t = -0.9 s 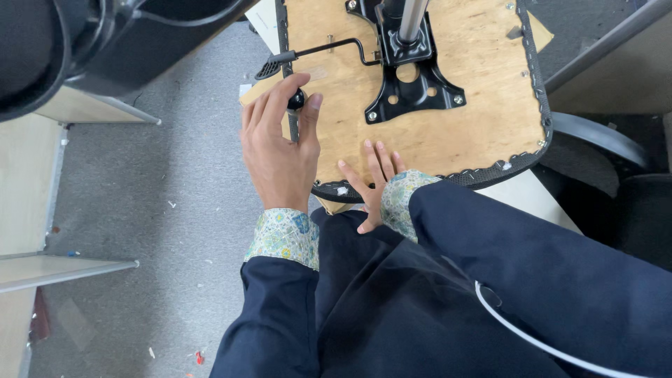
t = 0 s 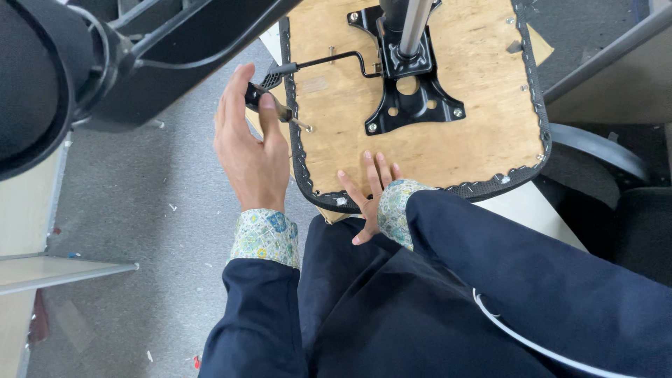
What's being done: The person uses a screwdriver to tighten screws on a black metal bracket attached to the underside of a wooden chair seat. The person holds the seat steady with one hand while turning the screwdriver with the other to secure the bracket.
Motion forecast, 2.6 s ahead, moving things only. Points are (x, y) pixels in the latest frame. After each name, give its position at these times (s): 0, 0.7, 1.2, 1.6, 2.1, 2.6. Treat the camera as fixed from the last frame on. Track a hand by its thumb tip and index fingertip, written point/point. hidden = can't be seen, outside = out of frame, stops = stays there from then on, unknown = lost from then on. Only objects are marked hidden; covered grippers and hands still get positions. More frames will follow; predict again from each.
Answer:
black-handled screwdriver: (275, 107) (277, 107) (287, 113) (274, 108) (288, 119) (279, 110)
left hand: (266, 94)/(248, 65) (257, 104)/(248, 63) (287, 93)/(276, 80) (257, 89)/(250, 60) (285, 104)/(277, 86) (291, 100)/(279, 79)

